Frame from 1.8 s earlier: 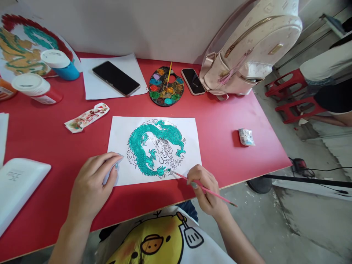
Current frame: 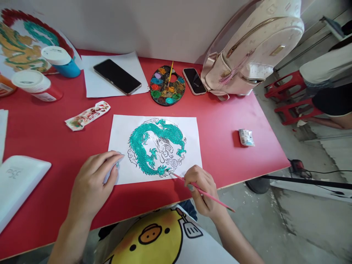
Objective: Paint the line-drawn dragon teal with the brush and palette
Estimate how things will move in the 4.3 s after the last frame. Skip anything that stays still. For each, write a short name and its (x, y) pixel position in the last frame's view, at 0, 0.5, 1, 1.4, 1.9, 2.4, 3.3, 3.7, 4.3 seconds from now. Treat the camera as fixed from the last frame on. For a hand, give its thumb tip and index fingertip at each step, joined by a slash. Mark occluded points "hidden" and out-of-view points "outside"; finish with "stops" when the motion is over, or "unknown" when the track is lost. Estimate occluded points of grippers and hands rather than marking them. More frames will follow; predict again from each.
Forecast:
right hand: (193, 183)/(187, 190) (193, 184)/(187, 191) (189, 182)/(184, 191) (187, 182)/(182, 190) stops

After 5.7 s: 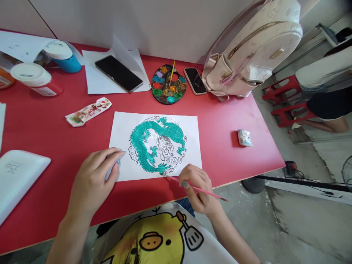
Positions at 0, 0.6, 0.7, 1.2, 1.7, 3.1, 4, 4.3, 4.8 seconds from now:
pink paintbrush: (196, 188) (195, 187) (195, 187) (195, 186) (196, 187) (200, 188) (210, 189) (200, 186) (204, 183)
right hand: (186, 180)/(182, 189) (186, 180)/(182, 190) (186, 180)/(182, 190) (185, 178)/(182, 188) (186, 179)/(184, 189) (191, 179)/(188, 189) (201, 180)/(196, 190) (191, 178)/(187, 187) (196, 175)/(191, 183)

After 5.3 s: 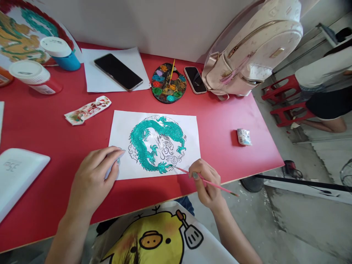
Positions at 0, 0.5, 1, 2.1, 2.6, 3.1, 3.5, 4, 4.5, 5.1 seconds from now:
pink paintbrush: (205, 181) (202, 180) (202, 179) (206, 181) (202, 183) (203, 183) (195, 182) (197, 182) (192, 183) (196, 181)
right hand: (196, 172)/(191, 181) (193, 173)/(188, 182) (193, 171)/(189, 181) (198, 173)/(193, 183) (194, 174)/(188, 184) (194, 174)/(189, 185) (185, 174)/(181, 184) (188, 174)/(183, 184) (183, 175)/(180, 185) (187, 173)/(182, 182)

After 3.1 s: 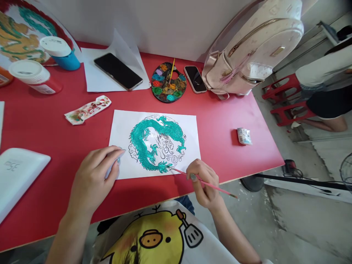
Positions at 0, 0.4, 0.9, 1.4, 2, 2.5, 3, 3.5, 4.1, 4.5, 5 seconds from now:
pink paintbrush: (203, 183) (195, 181) (197, 181) (192, 182) (196, 180) (198, 176) (196, 177) (193, 177) (199, 176) (197, 178) (219, 163)
right hand: (194, 173)/(189, 184) (186, 173)/(182, 183) (188, 173)/(184, 183) (183, 174)/(180, 184) (187, 172)/(182, 182) (188, 170)/(184, 179) (187, 171)/(182, 180) (186, 171)/(181, 179) (189, 169)/(185, 179) (188, 172)/(183, 181) (216, 158)/(206, 162)

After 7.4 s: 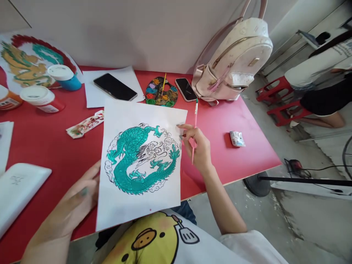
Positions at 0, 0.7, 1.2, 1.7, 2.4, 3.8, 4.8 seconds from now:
pink paintbrush: (195, 132) (194, 148) (193, 154) (191, 157) (191, 157) (196, 153) (204, 143)
paper with teal dragon drawing: (141, 160) (134, 173) (134, 175) (135, 175) (135, 175) (123, 164) (142, 158)
left hand: (96, 182)/(112, 158) (112, 165)/(106, 152) (106, 167)/(103, 158) (106, 168)/(103, 158) (106, 168)/(103, 158) (97, 166)/(82, 155) unknown
right hand: (184, 138)/(188, 143) (189, 146)/(185, 143) (187, 153)/(178, 159) (188, 154)/(177, 163) (189, 153)/(179, 165) (196, 152)/(185, 152) (206, 142)/(204, 144)

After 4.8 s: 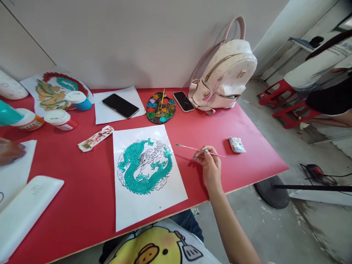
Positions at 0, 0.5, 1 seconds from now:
pink paintbrush: (202, 151) (201, 150) (181, 177)
right hand: (204, 149)/(203, 152) (202, 149)/(201, 152) (181, 175)/(173, 176)

